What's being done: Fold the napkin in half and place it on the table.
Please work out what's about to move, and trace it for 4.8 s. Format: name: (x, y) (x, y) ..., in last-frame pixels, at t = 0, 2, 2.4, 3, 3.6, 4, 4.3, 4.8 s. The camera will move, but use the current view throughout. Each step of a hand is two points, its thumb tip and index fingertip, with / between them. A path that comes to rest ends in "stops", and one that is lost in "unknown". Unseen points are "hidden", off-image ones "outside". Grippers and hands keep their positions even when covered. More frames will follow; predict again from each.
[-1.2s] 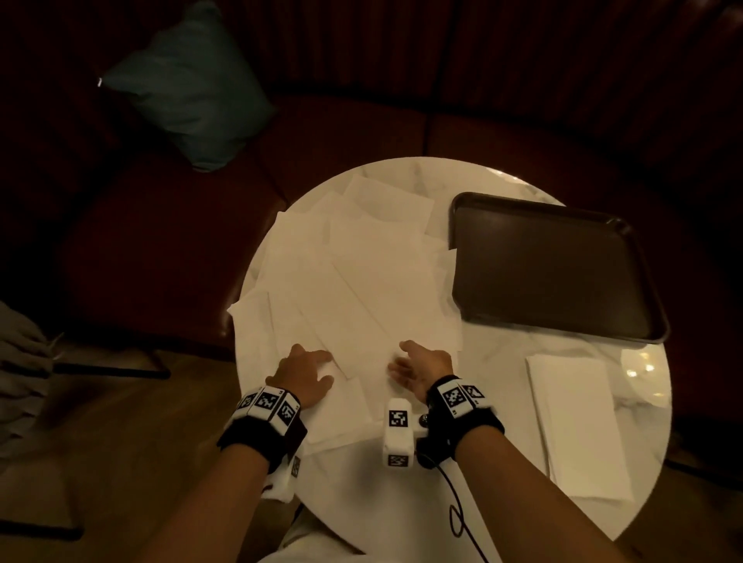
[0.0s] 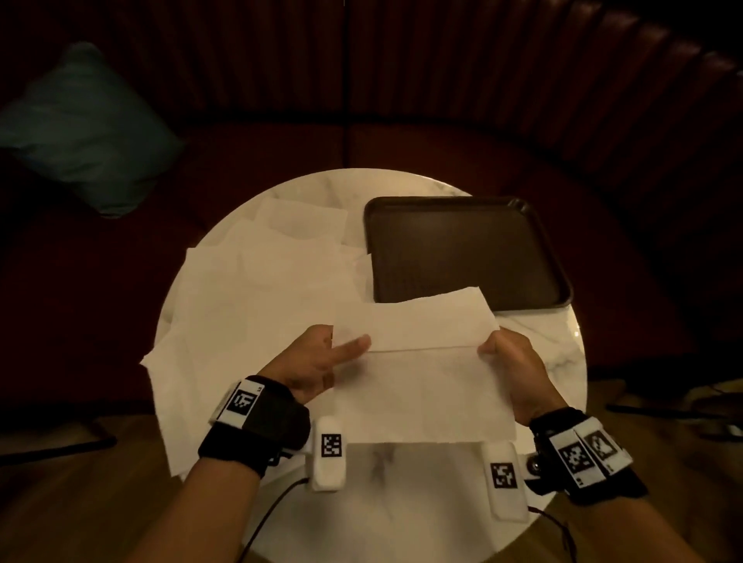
white paper napkin: (418, 369) (497, 370) (497, 370) (497, 370) (497, 370) (497, 370) (497, 370) hidden
white paper napkin: hidden (277, 386) (277, 386) (315, 373) (387, 350) (515, 378) (540, 379) (548, 403)

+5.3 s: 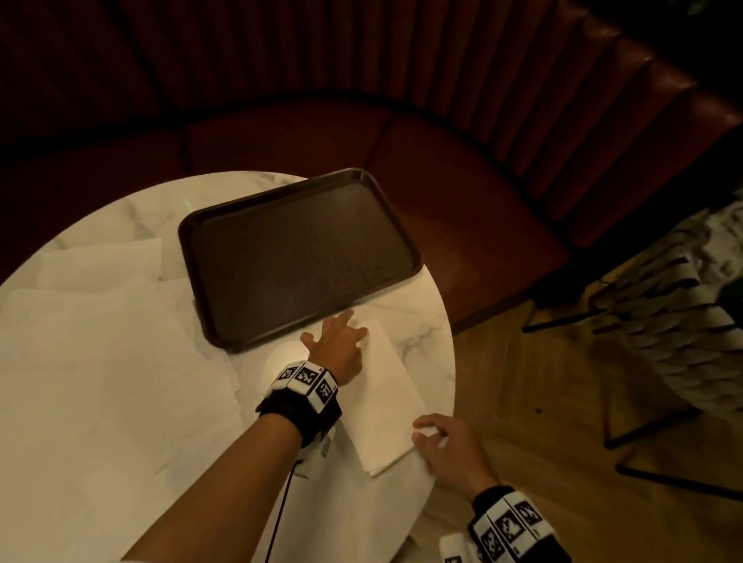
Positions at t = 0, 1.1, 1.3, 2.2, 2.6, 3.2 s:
white paper napkin: (383, 400) hidden hidden (279, 412) stops
white paper napkin: hidden (71, 469) (72, 470) (36, 513) (91, 481) (137, 492)
left hand: (354, 350)/(369, 330) outside outside (15, 542)/(26, 514) (35, 517)/(34, 501) (24, 507)/(22, 522)
right hand: (413, 437)/(412, 431) (76, 460)/(38, 398) (74, 459)/(32, 409) (39, 423)/(25, 445) (142, 440)/(142, 431) (228, 416)/(206, 439)

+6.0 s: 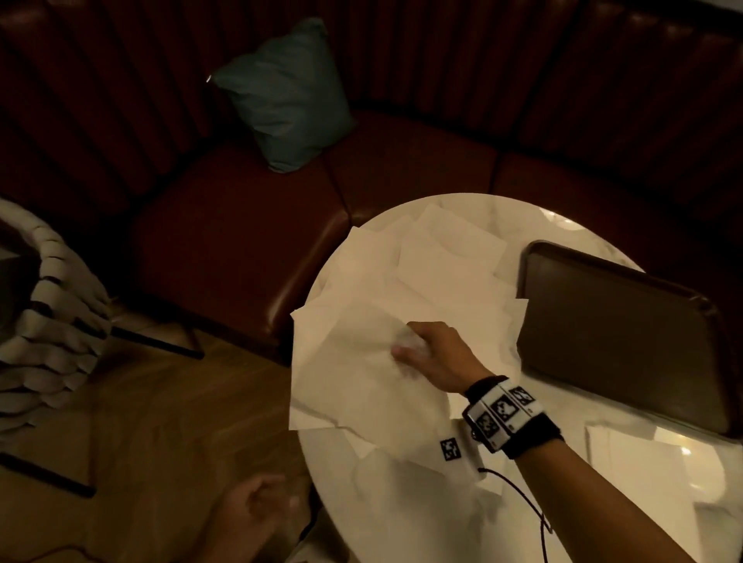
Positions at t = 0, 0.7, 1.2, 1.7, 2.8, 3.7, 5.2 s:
white paper napkin: hidden (561, 437) (645, 501) (671, 528) (630, 501) stops
white paper napkin: hidden hidden hidden hidden (435, 398) hidden (716, 506)

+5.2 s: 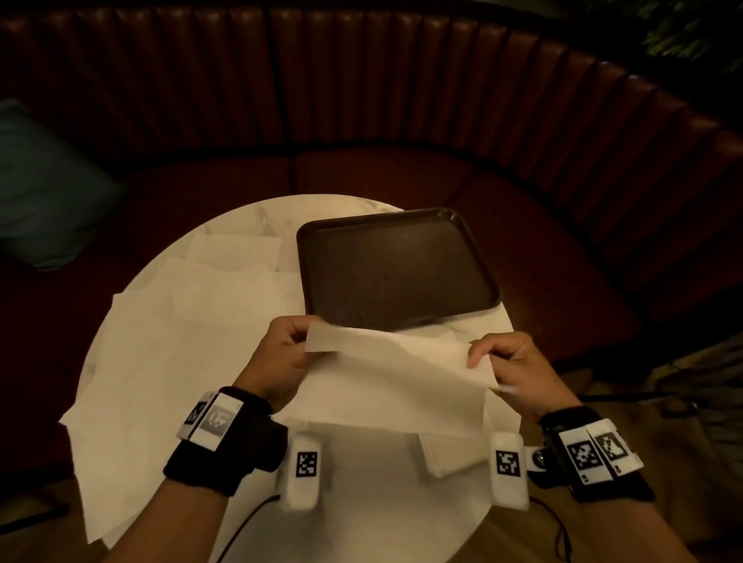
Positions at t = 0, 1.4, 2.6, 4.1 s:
white paper napkin: (395, 377) (434, 389) stops
white paper napkin: hidden hidden (242, 379) (377, 338)
left hand: (336, 344)/(343, 345) (400, 382)/(388, 377) (161, 487)/(143, 455) (313, 343)/(320, 331)
right hand: (464, 359)/(464, 368) (470, 392)/(487, 376) (245, 381)/(246, 318) (423, 327)/(414, 320)

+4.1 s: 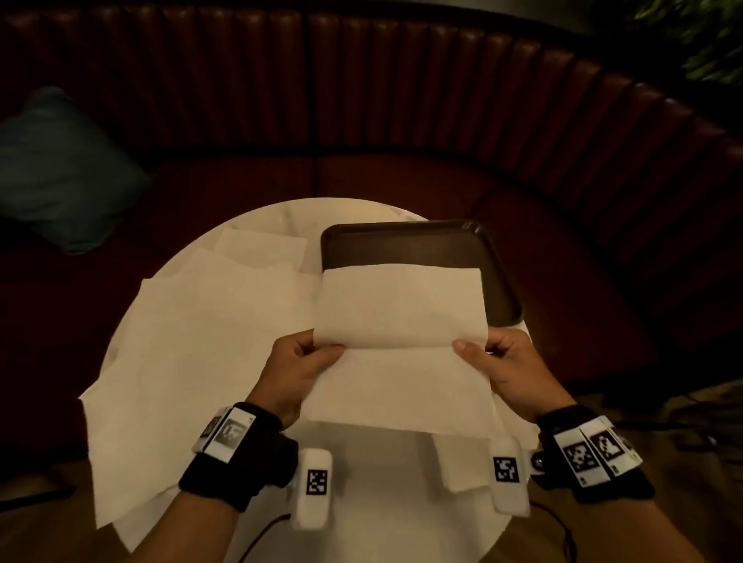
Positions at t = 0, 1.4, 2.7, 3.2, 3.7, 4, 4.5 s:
white paper napkin: (401, 348) (455, 427) (477, 379) stops
white paper napkin: (182, 413) (182, 413) (182, 413) (218, 401) (270, 384) (316, 369) (492, 389)
left hand: (340, 349)/(347, 338) (442, 377)/(454, 358) unknown
right hand: (454, 342)/(443, 333) (494, 461)/(497, 445) unknown

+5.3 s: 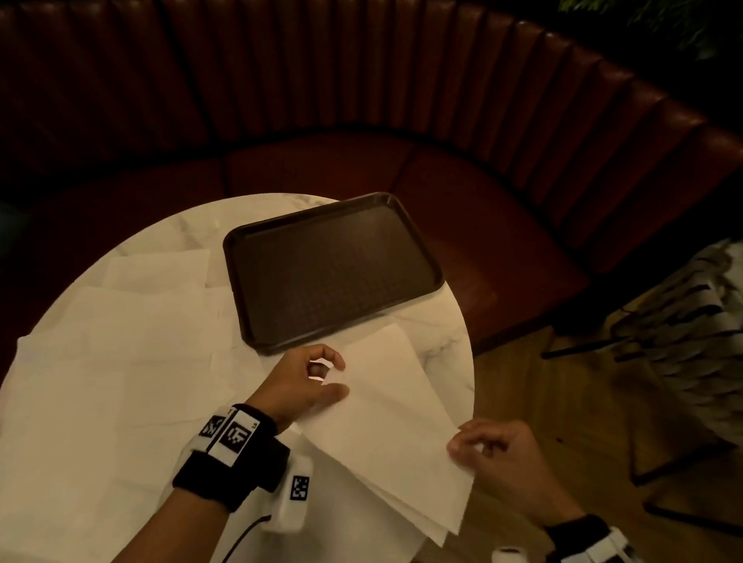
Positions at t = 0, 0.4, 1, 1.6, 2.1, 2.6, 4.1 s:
white paper napkin: (389, 435) (403, 393) (340, 383) (340, 383) (340, 383) (340, 383) hidden
white paper napkin: hidden hidden (150, 400) hidden hidden hidden (327, 429)
left hand: (350, 391)/(343, 375) (382, 336)/(393, 329) unknown
right hand: (446, 451)/(447, 450) (432, 434)/(425, 421) unknown

